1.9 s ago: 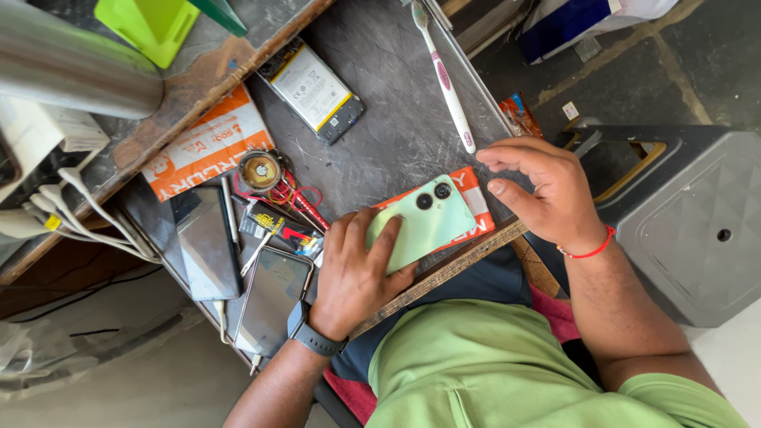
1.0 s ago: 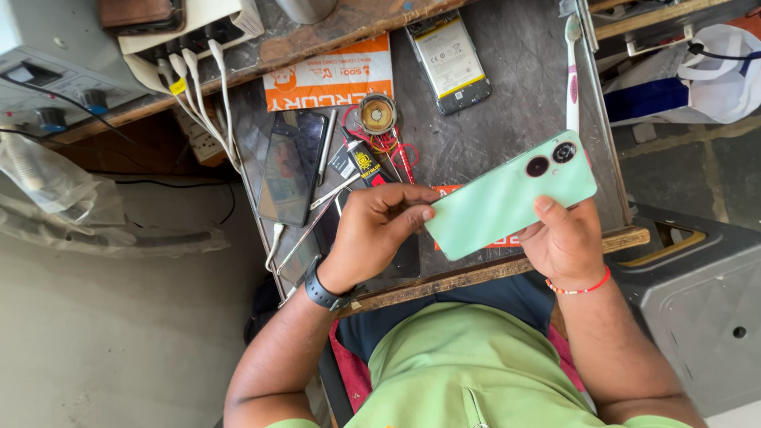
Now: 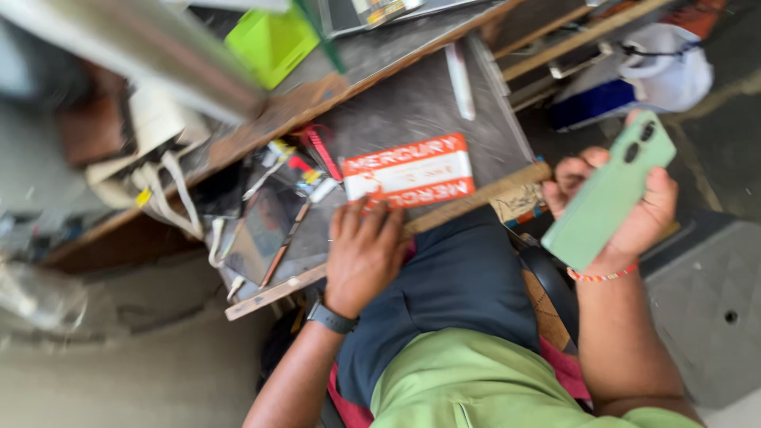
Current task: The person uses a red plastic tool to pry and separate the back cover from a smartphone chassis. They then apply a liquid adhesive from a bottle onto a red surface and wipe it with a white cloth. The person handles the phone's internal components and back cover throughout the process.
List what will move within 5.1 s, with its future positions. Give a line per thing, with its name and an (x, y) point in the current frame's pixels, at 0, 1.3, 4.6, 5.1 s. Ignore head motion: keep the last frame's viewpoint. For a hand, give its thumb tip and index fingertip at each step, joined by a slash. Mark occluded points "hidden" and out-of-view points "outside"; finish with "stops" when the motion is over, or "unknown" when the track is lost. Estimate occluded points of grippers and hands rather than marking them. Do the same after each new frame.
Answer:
dark sliding work tray with wooden edge: (363, 160) (401, 70) (349, 186) (349, 186)
left hand: (405, 241)/(397, 209) (547, 34)/(546, 17) (602, 166)/(535, 170) (602, 234)/(535, 226)

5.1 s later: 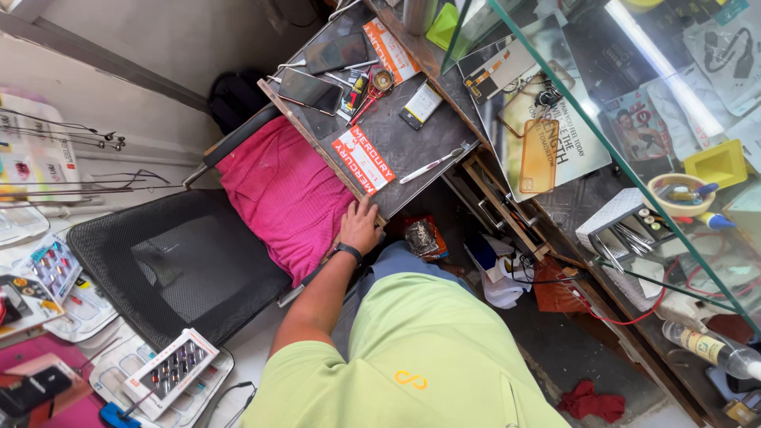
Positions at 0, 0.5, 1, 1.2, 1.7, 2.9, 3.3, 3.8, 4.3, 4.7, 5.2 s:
dark sliding work tray with wooden edge: (371, 105) (371, 105) (371, 105) (391, 109) (416, 106) (389, 104) stops
small white cloth: (646, 275) (646, 275) (646, 275) (646, 275) (658, 281) (638, 319) (589, 293) (547, 228) (595, 127) (582, 117) (574, 267)
small squeeze bottle with red cap and needle nozzle: hidden hidden hidden hidden hidden hidden hidden hidden outside outside (523, 278)
left hand: (382, 228)/(378, 199) (383, 188)/(374, 189) (405, 201)/(394, 189) (417, 195)/(411, 196) (478, 189)/(472, 189) (601, 286)/(604, 271) (587, 295)/(603, 268) (387, 68)/(390, 66) outside outside (537, 273)/(548, 252)

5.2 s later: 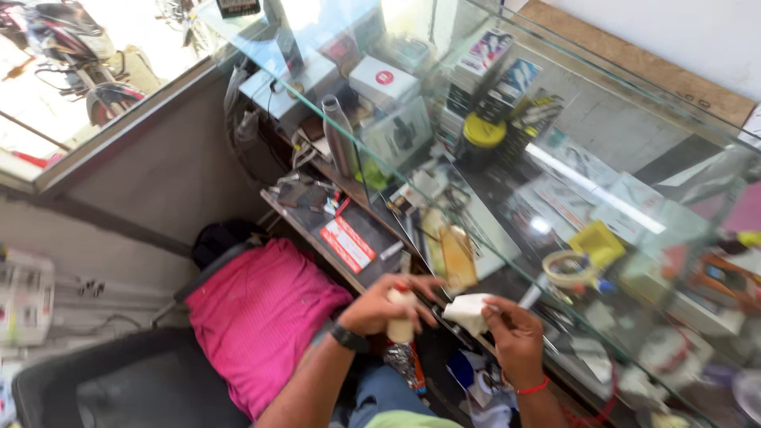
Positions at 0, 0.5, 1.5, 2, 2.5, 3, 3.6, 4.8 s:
small white cloth: (468, 311) outside outside outside outside outside outside outside
small squeeze bottle with red cap and needle nozzle: (401, 316) outside outside outside outside outside outside outside
left hand: (409, 309)/(419, 291) outside outside outside outside outside outside outside
right hand: (487, 310)/(486, 299) outside outside outside outside outside outside outside

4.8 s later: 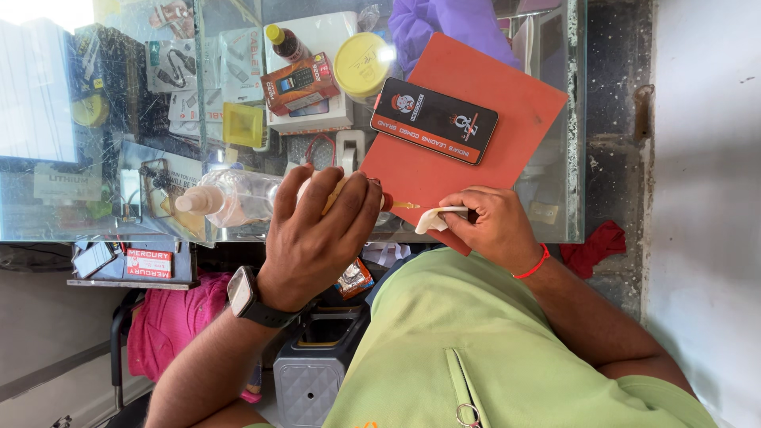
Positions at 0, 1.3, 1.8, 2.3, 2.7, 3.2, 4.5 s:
mint-green smartphone with black printed screen film: (434, 121) (434, 121) (438, 120) (452, 159) stops
small white cloth: (438, 219) (434, 220) (375, 221) (398, 220) (403, 217) (409, 189) hidden
small squeeze bottle with red cap and needle nozzle: (345, 196) (307, 144) stops
left hand: (378, 200)/(371, 179) (423, 222)/(420, 213) (366, 210)/(368, 205) (394, 214)/(398, 203) (396, 207)/(402, 199) (409, 206)/(411, 189) (400, 203)/(411, 188)
right hand: (448, 214)/(443, 204) (431, 218)/(428, 216) (442, 165)/(449, 84) (481, 148)/(433, 130) (434, 199)/(447, 138) (434, 207)/(442, 156) (432, 207)/(442, 157)

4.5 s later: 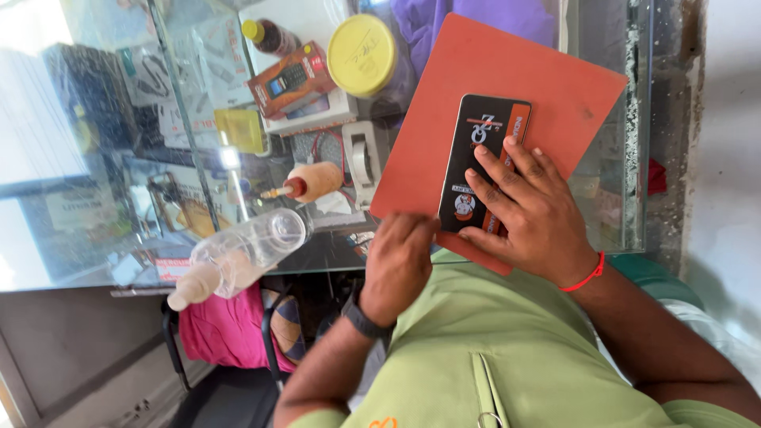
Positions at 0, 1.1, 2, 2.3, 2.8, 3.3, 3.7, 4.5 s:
small white cloth: hidden hidden hidden (440, 225) (442, 205) (444, 185) (443, 211) hidden
left hand: (427, 230)/(439, 214) (432, 233)/(445, 207) (428, 208)/(444, 195) (429, 221)/(444, 208) (433, 203)/(446, 189) (433, 184)/(447, 174) (434, 202)/(445, 194) (435, 192)/(449, 180)

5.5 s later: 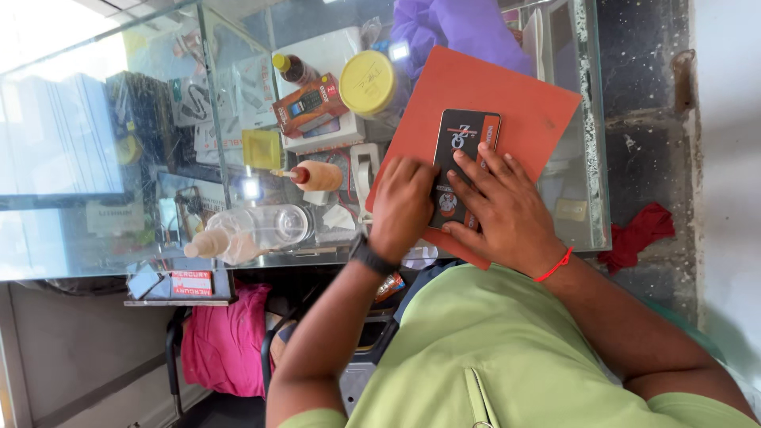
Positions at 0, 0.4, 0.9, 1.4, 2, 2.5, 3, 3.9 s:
left hand: (425, 186)/(436, 171) (427, 217)/(434, 191) (424, 194)/(430, 171) (428, 169)/(433, 162) (433, 145)/(435, 147) (429, 151)/(431, 153) (442, 120)/(440, 123) (448, 102)/(446, 100)
right hand: (448, 230)/(453, 177) (450, 230)/(454, 178) (449, 231)/(454, 178) (450, 227)/(456, 176) (447, 230)/(452, 177) (445, 229)/(451, 177) (447, 230)/(451, 178) (438, 240)/(427, 207)

